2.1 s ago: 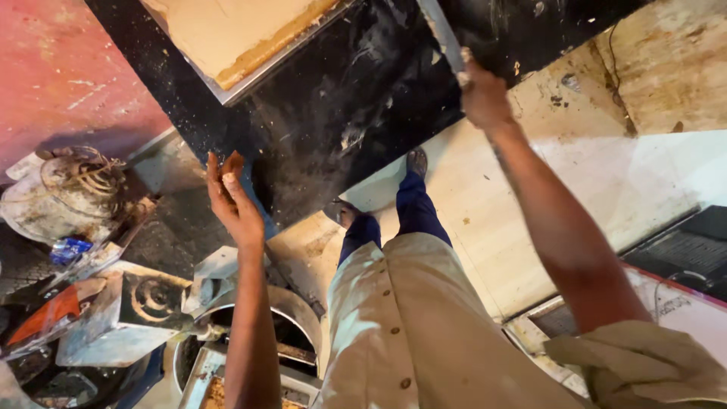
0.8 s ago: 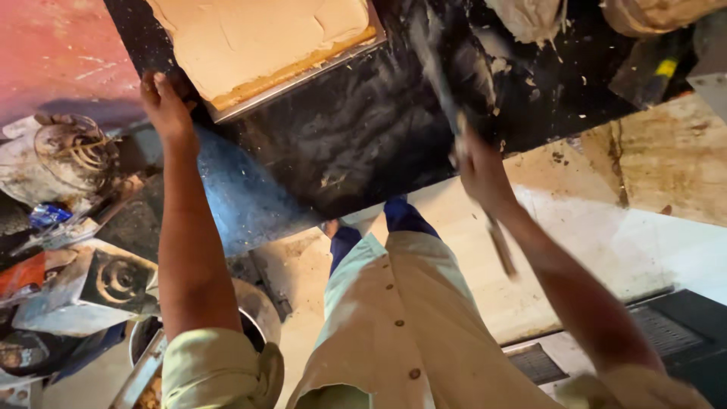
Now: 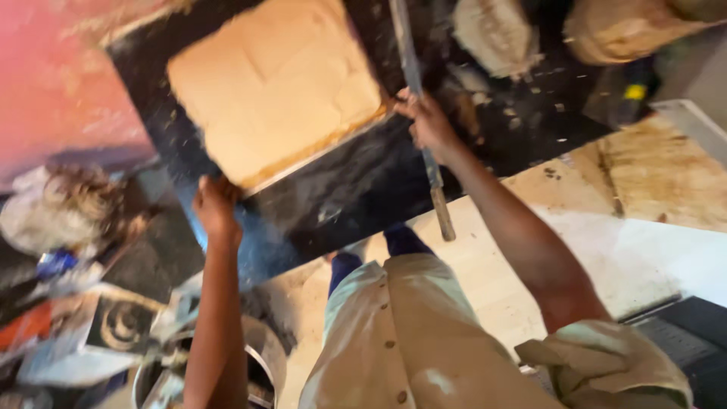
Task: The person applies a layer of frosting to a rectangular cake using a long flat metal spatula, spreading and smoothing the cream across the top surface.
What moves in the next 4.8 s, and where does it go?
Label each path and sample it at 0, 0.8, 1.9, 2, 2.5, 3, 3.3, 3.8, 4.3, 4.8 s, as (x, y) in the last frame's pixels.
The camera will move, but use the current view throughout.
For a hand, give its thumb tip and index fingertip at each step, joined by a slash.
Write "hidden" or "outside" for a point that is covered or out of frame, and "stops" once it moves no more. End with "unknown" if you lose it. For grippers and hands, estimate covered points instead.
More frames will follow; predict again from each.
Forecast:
long metal spatula with wooden handle: (416, 102) (514, 103) (397, 38) (225, 58) (264, 21) (177, 29) (273, 21) (433, 84) (534, 136) (525, 111)
left hand: (202, 174)/(220, 189) (249, 204)/(216, 188) (269, 168)/(240, 145) (270, 163)/(242, 142) (268, 152)/(245, 133) (266, 152)/(245, 132) (270, 152)/(240, 133) (265, 169)/(213, 145) (268, 186)/(216, 167) (272, 194)/(214, 172)
right hand: (413, 93)/(403, 95) (525, 132)/(516, 108) (330, 77)/(294, 68) (254, 63)/(247, 56) (236, 61)/(230, 51) (250, 45)/(249, 36) (265, 93)/(257, 79) (446, 119)/(439, 99) (534, 169)/(537, 146) (530, 126)/(526, 112)

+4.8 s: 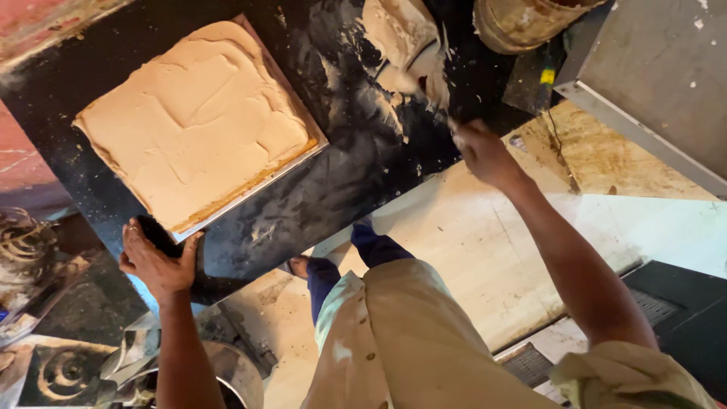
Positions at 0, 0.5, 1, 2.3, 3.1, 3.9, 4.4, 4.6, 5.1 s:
long metal spatula with wooden handle: (452, 125) (419, 136) (199, 77) (56, 112) (367, 136) (240, 176) (53, 117) (117, 129) (109, 108)
left hand: (202, 235)/(132, 221) (199, 228)/(130, 216) (177, 211)/(112, 196) (172, 204)/(141, 190) (158, 224)/(120, 209) (143, 229)/(103, 212) (142, 214)/(108, 199) (139, 213)/(107, 200) (136, 212)/(105, 199)
right hand: (459, 141)/(453, 126) (434, 152)/(428, 150) (145, 143)/(127, 139) (86, 89)/(82, 80) (371, 158)/(364, 140) (271, 183)/(247, 170) (73, 192)/(62, 175) (114, 203)/(111, 189) (112, 187)/(105, 174)

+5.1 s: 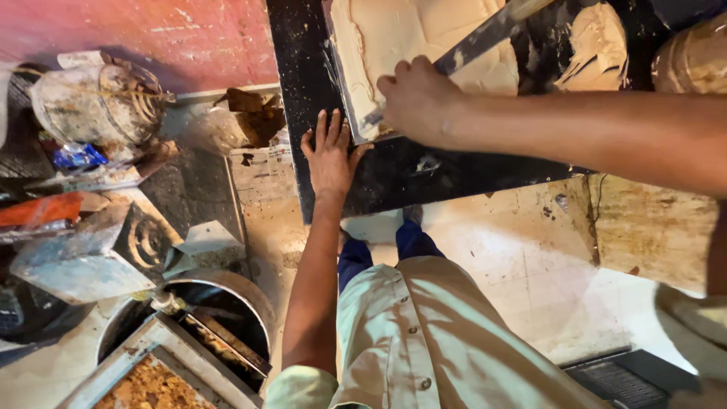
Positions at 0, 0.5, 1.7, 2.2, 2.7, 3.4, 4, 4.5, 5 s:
long metal spatula with wooden handle: (477, 43) hidden (469, 40) (666, 55) outside outside (716, 222) (681, 282) (632, 95)
left hand: (367, 144)/(345, 121) (365, 148)/(343, 127) (352, 163)/(321, 143) (323, 154)/(318, 149) (310, 21)/(308, 46) (326, 119)/(317, 131) (459, 221)/(462, 224) (591, 239)/(583, 221) (446, 223)/(438, 216)

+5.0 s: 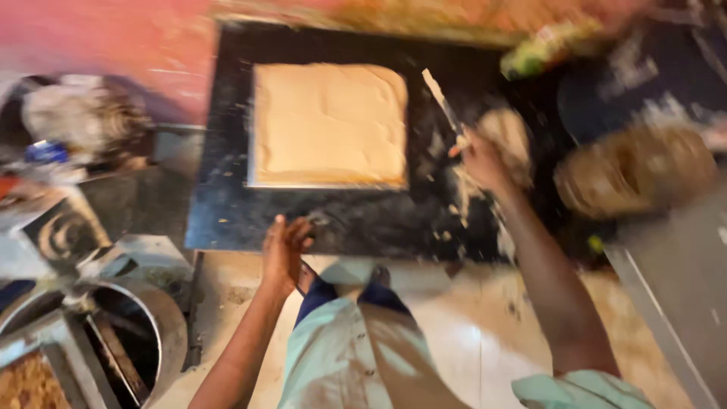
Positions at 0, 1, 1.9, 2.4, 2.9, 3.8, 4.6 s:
long metal spatula with wooden handle: (457, 130) (461, 225) (524, 215) (471, 241) hidden hidden (353, 199)
rectangular frosted cake on board: (329, 125) (345, 184) (233, 127) stops
left hand: (278, 219)/(286, 217) (257, 155)/(295, 169) (274, 242)/(226, 200) (248, 240)/(209, 200) (221, 207)/(182, 163) (225, 198)/(193, 159) (205, 216)/(165, 174)
right hand: (468, 151)/(463, 132) (460, 214)/(452, 206) (522, 231)/(530, 209) (477, 252)/(473, 257) unknown

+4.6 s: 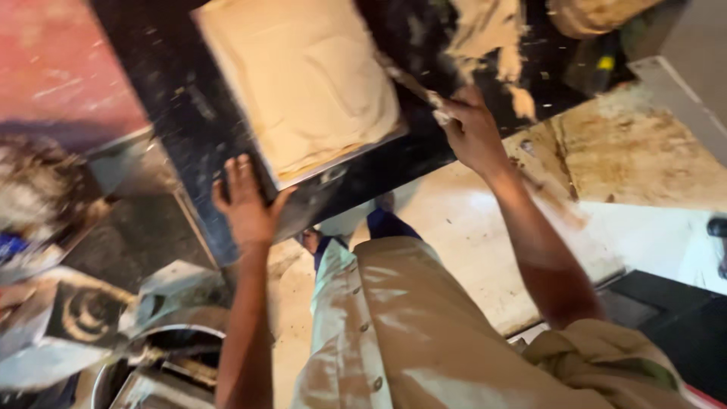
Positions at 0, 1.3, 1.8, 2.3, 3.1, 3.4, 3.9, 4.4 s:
long metal spatula with wooden handle: (454, 119) (283, 97) (360, 54) (447, 72) (554, 93) (530, 94) (415, 63) (322, 35)
left hand: (295, 189)/(241, 157) (312, 170)/(257, 139) (307, 164)/(257, 132) (306, 164)/(256, 131) (286, 182)/(232, 146) (283, 183)/(230, 150) (286, 171)/(231, 135) (285, 166)/(235, 131)
right hand: (447, 117)/(440, 108) (317, 81)/(311, 82) (309, 110)/(310, 96) unknown

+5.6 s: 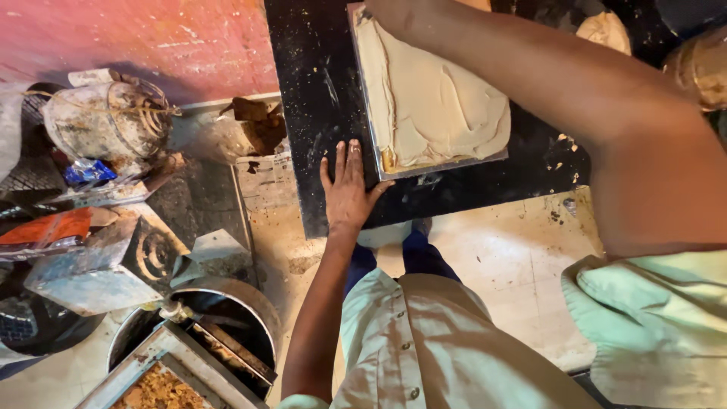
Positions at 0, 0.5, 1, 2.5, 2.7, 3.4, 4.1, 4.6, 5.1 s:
long metal spatula with wooden handle: (366, 16) (445, 15) (589, 184) (467, 79) (467, 87) (480, 132) (478, 33) (516, 102) (594, 142)
left hand: (393, 183)/(355, 143) (394, 180)/(356, 138) (382, 187)/(342, 145) (363, 182)/(345, 155) (363, 181)/(345, 156) (361, 180)/(344, 154) (365, 178)/(347, 151) (287, 28)/(295, 56) outside
right hand: (379, 22)/(377, 22) (414, 66)/(415, 58) (472, 181)/(457, 168) (396, 140)/(399, 132) (392, 150)/(394, 143) (402, 174)/(404, 165) (405, 107)/(406, 100) (515, 125)/(512, 105) (595, 168)/(596, 150)

